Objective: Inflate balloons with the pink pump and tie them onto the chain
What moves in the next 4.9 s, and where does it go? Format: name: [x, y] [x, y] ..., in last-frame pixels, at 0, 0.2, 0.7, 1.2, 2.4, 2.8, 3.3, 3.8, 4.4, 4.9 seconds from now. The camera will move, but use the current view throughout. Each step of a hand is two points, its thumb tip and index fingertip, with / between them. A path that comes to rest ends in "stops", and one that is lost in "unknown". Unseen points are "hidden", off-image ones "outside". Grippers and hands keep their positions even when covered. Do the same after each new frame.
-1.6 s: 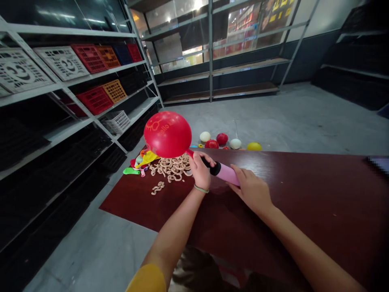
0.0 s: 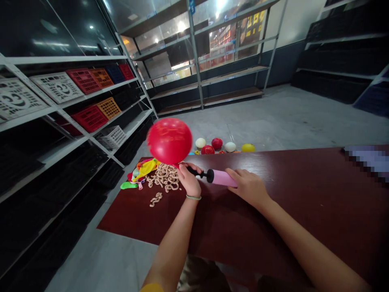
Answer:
red Hello Kitty balloon: [170, 141] [136, 189] [166, 140] [155, 144] [139, 171] [149, 173] [153, 157] [144, 171] [144, 164] [151, 159]
left hand: [181, 163]/[186, 167] [172, 163]/[176, 166] [177, 163]/[181, 166] [179, 163]/[183, 167] [173, 163]/[177, 167] [176, 161]/[181, 166] [184, 163]/[189, 167] [174, 163]/[178, 166] [170, 162]/[174, 166] [177, 163]/[181, 166]
right hand: [232, 183]/[227, 171] [238, 179]/[235, 168] [234, 182]/[230, 171] [228, 188]/[225, 175] [230, 187]/[225, 175] [227, 190]/[223, 177] [225, 190]/[222, 178] [229, 190]/[225, 177] [232, 188]/[227, 176] [232, 188]/[227, 175]

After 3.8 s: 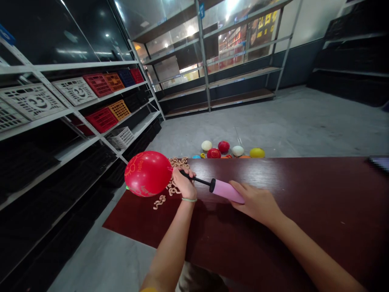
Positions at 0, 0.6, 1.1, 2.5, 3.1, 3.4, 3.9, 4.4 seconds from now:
red Hello Kitty balloon: [148, 174] [148, 167] [155, 162] [162, 164] [152, 164] [148, 159] [162, 145] [179, 145]
pink hand pump: [223, 189] [226, 188] [225, 187] [222, 188] [222, 186] [220, 192] [216, 203] [217, 203]
left hand: [178, 166]/[182, 170] [174, 166]/[178, 170] [181, 167]/[185, 170] [190, 168]/[195, 172] [175, 159]/[181, 164] [172, 160]/[175, 166] [178, 162]/[180, 164] [193, 172]/[190, 176]
right hand: [235, 198]/[231, 184] [238, 196]/[233, 182] [238, 196]/[233, 182] [234, 196]/[229, 182] [232, 196]/[229, 182] [230, 199]/[228, 183] [226, 204]/[222, 187] [223, 186]/[214, 179]

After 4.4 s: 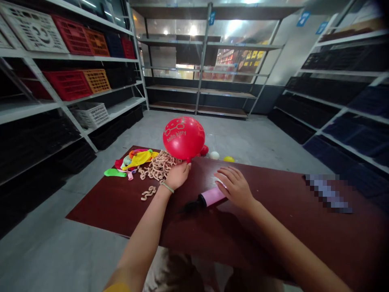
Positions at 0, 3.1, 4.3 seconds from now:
red Hello Kitty balloon: [184, 138] [218, 150] [218, 149]
beige plastic chain link: hidden [170, 156] [203, 167]
left hand: [193, 166]/[188, 170] [203, 173]/[202, 174] [201, 166]/[200, 168]
right hand: [219, 183]/[212, 176] [171, 158]/[169, 156] [208, 163]/[203, 164]

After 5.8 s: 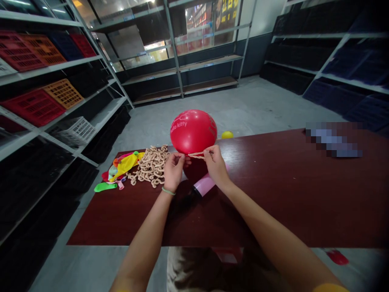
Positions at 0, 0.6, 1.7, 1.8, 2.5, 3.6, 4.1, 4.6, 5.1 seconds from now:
red Hello Kitty balloon: [193, 132] [199, 137] [198, 139] [199, 139] [197, 137] [191, 138] [187, 140] [190, 138] [191, 139]
beige plastic chain link: [195, 155] [199, 160] [196, 164] [196, 164] [188, 158] [189, 161] [188, 160] [182, 160] [183, 162]
left hand: [185, 155]/[184, 157] [190, 167]/[198, 160] [194, 166]/[193, 172] [195, 166]/[194, 172] [189, 158]/[193, 168] [193, 161]/[191, 162] [196, 164]/[192, 166] [189, 161]/[187, 162] [192, 163]/[189, 163]
right hand: [206, 150]/[206, 152] [203, 154]/[203, 154] [199, 161]/[202, 157] [200, 160]/[203, 157] [200, 161]/[194, 156] [202, 158]/[198, 159] [199, 161]/[197, 163] [194, 163]/[194, 165] [195, 161]/[193, 160]

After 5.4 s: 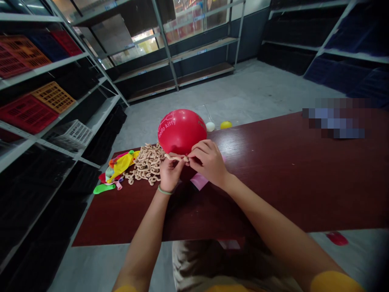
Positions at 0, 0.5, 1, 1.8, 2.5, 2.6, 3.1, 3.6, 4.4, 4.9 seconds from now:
red Hello Kitty balloon: [182, 131] [186, 132] [176, 98] hidden hidden hidden hidden hidden hidden hidden
pink hand pump: [200, 180] [200, 180] [200, 180] [199, 181] [180, 167] [181, 164] [178, 157] [190, 160] [209, 151] [200, 167]
beige plastic chain link: [177, 158] [178, 154] [166, 118] hidden hidden hidden hidden hidden hidden hidden
yellow balloon: [123, 165] [123, 165] [123, 165] [123, 165] [127, 161] [132, 159] [150, 160] [133, 163] [158, 147] [139, 158]
left hand: [186, 158]/[184, 161] [179, 154]/[179, 159] [185, 158]/[167, 138] [151, 147]/[155, 144] [125, 167]/[121, 160] [130, 166]/[128, 161] [148, 169]/[150, 166] [127, 168]/[132, 168] [162, 147]/[158, 143] [146, 149]/[144, 146]
right hand: [190, 157]/[190, 159] [198, 154]/[196, 156] [196, 154]/[192, 150] [199, 178]/[196, 169] [185, 169]/[183, 160] [185, 167]/[185, 159] [184, 160]/[184, 153] [193, 162]/[192, 153] [214, 160]/[211, 141] [211, 172]/[199, 159]

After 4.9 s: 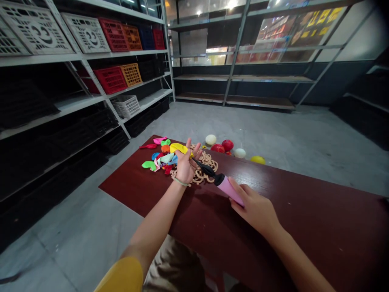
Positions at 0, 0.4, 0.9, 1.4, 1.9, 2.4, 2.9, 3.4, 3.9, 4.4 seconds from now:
pink hand pump: [227, 187] [228, 186] [227, 186] [227, 182] [229, 180] [226, 183] [223, 184] [218, 184] [223, 186] [228, 184]
yellow balloon: [179, 149] [179, 148] [187, 149] [192, 150] [196, 150] [197, 151] [193, 153] [182, 153] [167, 141] [146, 148]
left hand: [190, 146]/[188, 142] [193, 148]/[185, 141] [208, 154]/[194, 146] unknown
right hand: [235, 198]/[229, 179] [235, 198]/[230, 178] [234, 197]/[230, 177] [234, 193]/[234, 176] [233, 192]/[237, 177] [230, 195]/[233, 178] [227, 196]/[229, 178] [225, 196]/[227, 183] [231, 196]/[232, 183] [236, 193]/[239, 182]

